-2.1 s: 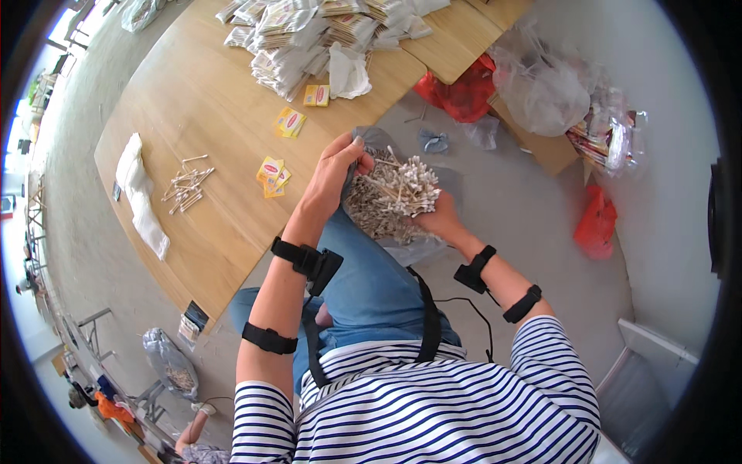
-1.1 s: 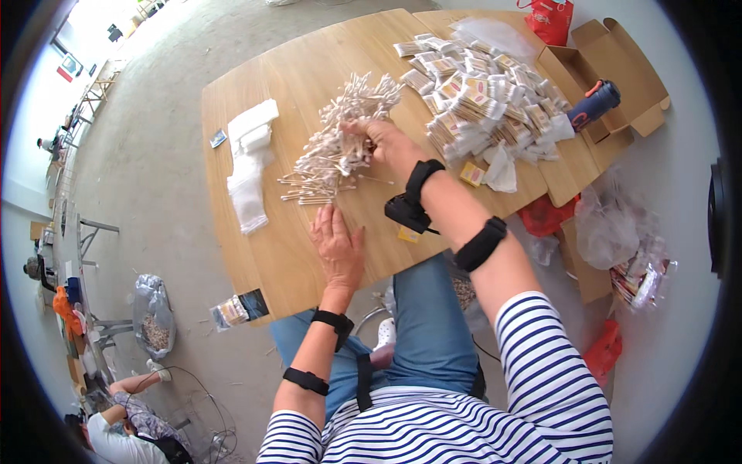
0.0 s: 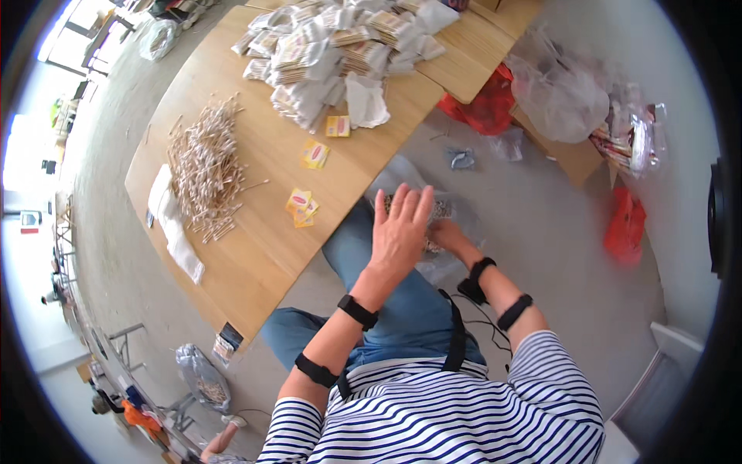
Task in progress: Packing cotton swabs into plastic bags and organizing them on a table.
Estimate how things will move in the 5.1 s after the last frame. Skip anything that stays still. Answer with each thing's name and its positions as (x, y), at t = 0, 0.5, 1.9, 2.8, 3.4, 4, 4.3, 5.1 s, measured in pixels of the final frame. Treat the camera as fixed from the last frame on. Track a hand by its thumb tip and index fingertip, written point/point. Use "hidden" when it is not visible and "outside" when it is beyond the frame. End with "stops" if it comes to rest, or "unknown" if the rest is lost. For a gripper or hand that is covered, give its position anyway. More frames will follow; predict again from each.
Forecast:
large clear plastic bag of cotton swabs: (431, 220) (414, 218) (418, 238) (425, 212) (434, 214) (426, 237) (422, 242) (386, 235)
handful of cotton swabs: hidden hidden hidden hidden (414, 215) (421, 213) (422, 217) (435, 197)
left hand: (424, 231)/(421, 194) (424, 256)/(421, 235) (403, 244)/(402, 227) (398, 226)/(394, 219) (395, 175)/(405, 184) (390, 167)/(400, 190) (389, 167)/(404, 189) (284, 221)/(278, 213)

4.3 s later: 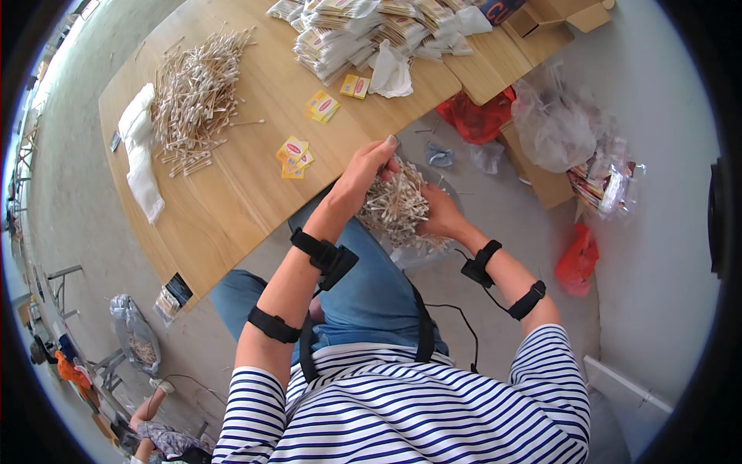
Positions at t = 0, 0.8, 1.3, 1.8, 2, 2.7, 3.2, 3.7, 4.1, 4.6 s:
large clear plastic bag of cotton swabs: (412, 218) (381, 205) stops
handful of cotton swabs: (397, 200) (436, 176) (218, 62) (202, 72) (198, 79) hidden hidden hidden hidden hidden
few loose cotton swabs: hidden hidden hidden hidden (338, 143) (338, 125) (313, 99) (334, 123) stops
left hand: (391, 138)/(398, 165) (264, 170)/(259, 160) (246, 186)/(225, 175) (249, 186)/(226, 176) (252, 189)/(234, 177) (249, 154)/(245, 151) (256, 132)/(257, 118) (277, 115)/(283, 104) (292, 90)/(295, 77) (267, 102)/(275, 78)
right hand: (418, 230)/(415, 197) (456, 224)/(430, 173) (219, 80)/(222, 60) (192, 67)/(199, 34) (283, 93)/(296, 75) (349, 134)/(355, 135) (308, 115)/(313, 98) (342, 128)/(352, 121) (345, 126)/(352, 124) (348, 130)/(354, 128)

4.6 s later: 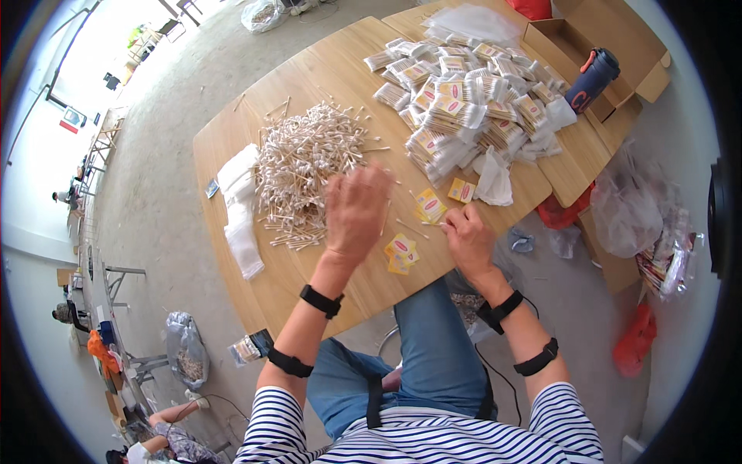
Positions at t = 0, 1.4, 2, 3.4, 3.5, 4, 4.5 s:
large clear plastic bag of cotton swabs: (470, 304) (470, 304) (470, 304) (470, 304) (470, 304) (482, 291) (498, 292)
left hand: (371, 195)/(379, 172) (380, 198)/(389, 182) (351, 245)/(356, 229) (350, 294)/(348, 282) (372, 300)/(370, 288) (476, 300)/(471, 285) (485, 272)/(480, 281)
right hand: (442, 226)/(448, 225) (440, 224)/(446, 222) (453, 227)/(456, 224) (508, 296)/(519, 289) (509, 307)/(523, 301) (463, 326)/(463, 335) (447, 318)/(459, 312)

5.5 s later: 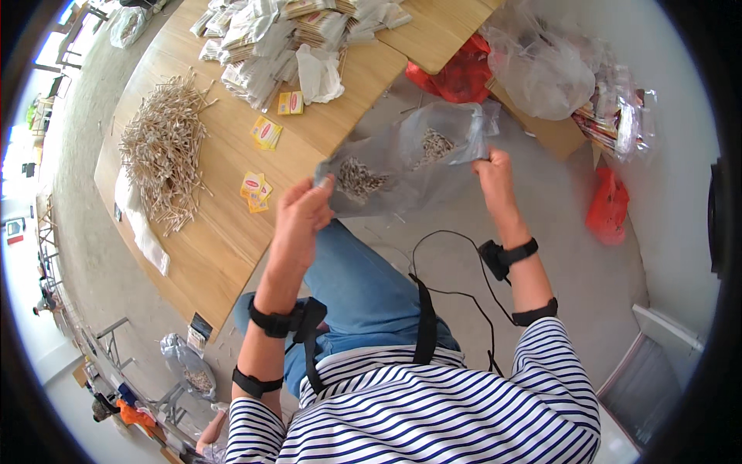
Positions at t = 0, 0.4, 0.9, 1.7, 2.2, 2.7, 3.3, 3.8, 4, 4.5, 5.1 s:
large clear plastic bag of cotton swabs: (400, 162) (398, 167) (370, 176) (394, 167) (412, 171) (398, 138) (405, 148) (408, 147) (424, 147) (401, 153) (397, 158)
left hand: (322, 184)/(335, 181) (334, 196)/(341, 184) (323, 202)/(327, 198) (342, 202)/(344, 182) (357, 212)/(358, 187) (358, 217)/(341, 189) (355, 235)/(346, 191) (354, 226)/(349, 189) (356, 226)/(353, 189) (351, 223)/(347, 186) (346, 210)/(337, 182)
right hand: (469, 162)/(473, 167) (479, 135)/(481, 139) (367, 140)/(380, 142) (463, 143)/(466, 139) (443, 207)/(443, 203) (397, 153)/(402, 134) (417, 206)/(415, 169) (406, 207)/(408, 178) (397, 195)/(399, 168) (407, 202)/(404, 179) (423, 189)/(418, 161)

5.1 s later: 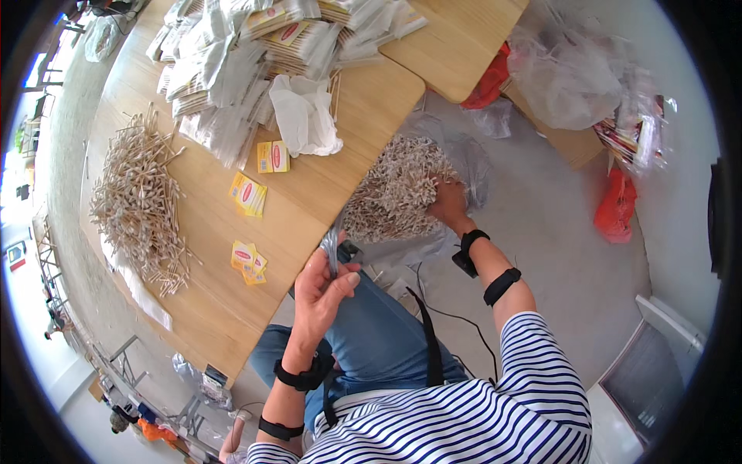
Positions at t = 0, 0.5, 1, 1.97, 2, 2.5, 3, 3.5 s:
large clear plastic bag of cotton swabs: (412, 195) (431, 197) (428, 204) (414, 214) stops
handful of cotton swabs: (415, 176) (433, 173) (426, 180) (461, 167) (460, 164) (54, 161) (98, 165) (105, 175)
left hand: (357, 274)/(343, 235) (358, 271)/(343, 230) (351, 259)/(347, 228) (252, 278)/(234, 266) (241, 282)/(222, 271) (229, 281)/(202, 280) (234, 286)/(207, 283) unknown
right hand: (435, 207)/(429, 176) (456, 194)/(452, 159) (443, 207)/(436, 169) (505, 223)/(498, 146) (505, 225)/(493, 139) (87, 175)/(66, 122) (116, 181)/(93, 140) (113, 197)/(97, 162)

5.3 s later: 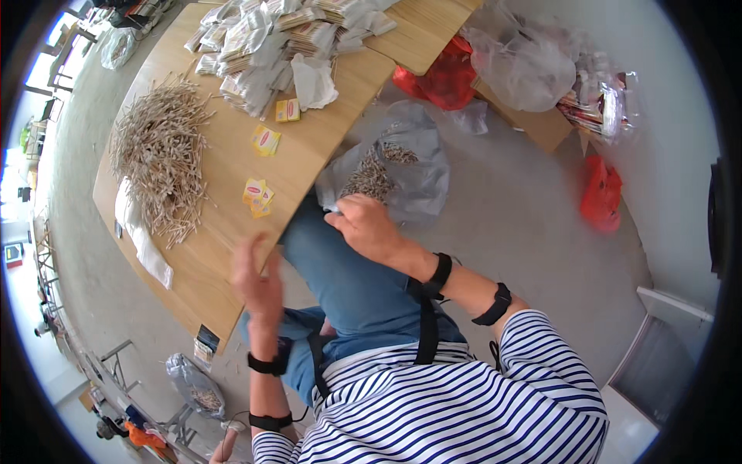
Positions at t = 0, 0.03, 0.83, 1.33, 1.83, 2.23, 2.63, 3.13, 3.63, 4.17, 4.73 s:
large clear plastic bag of cotton swabs: (388, 168) (389, 167) (374, 178) (385, 179) (372, 159) (390, 161) (399, 145) stops
left hand: (270, 254)/(253, 236) (296, 254)/(281, 231) (333, 218)/(340, 207) (331, 214)/(336, 200) (323, 207)/(322, 188) (363, 217)/(352, 195) (268, 268)/(227, 254) unknown
right hand: (332, 219)/(350, 219) (328, 217)/(345, 218) (382, 183)/(390, 156) (449, 184)/(445, 179) (407, 75)/(414, 93) (444, 121)/(452, 127) (327, 202)/(313, 158) (286, 232)/(259, 185) (228, 253)/(205, 214) (229, 269)/(207, 249) (214, 230)/(213, 224)

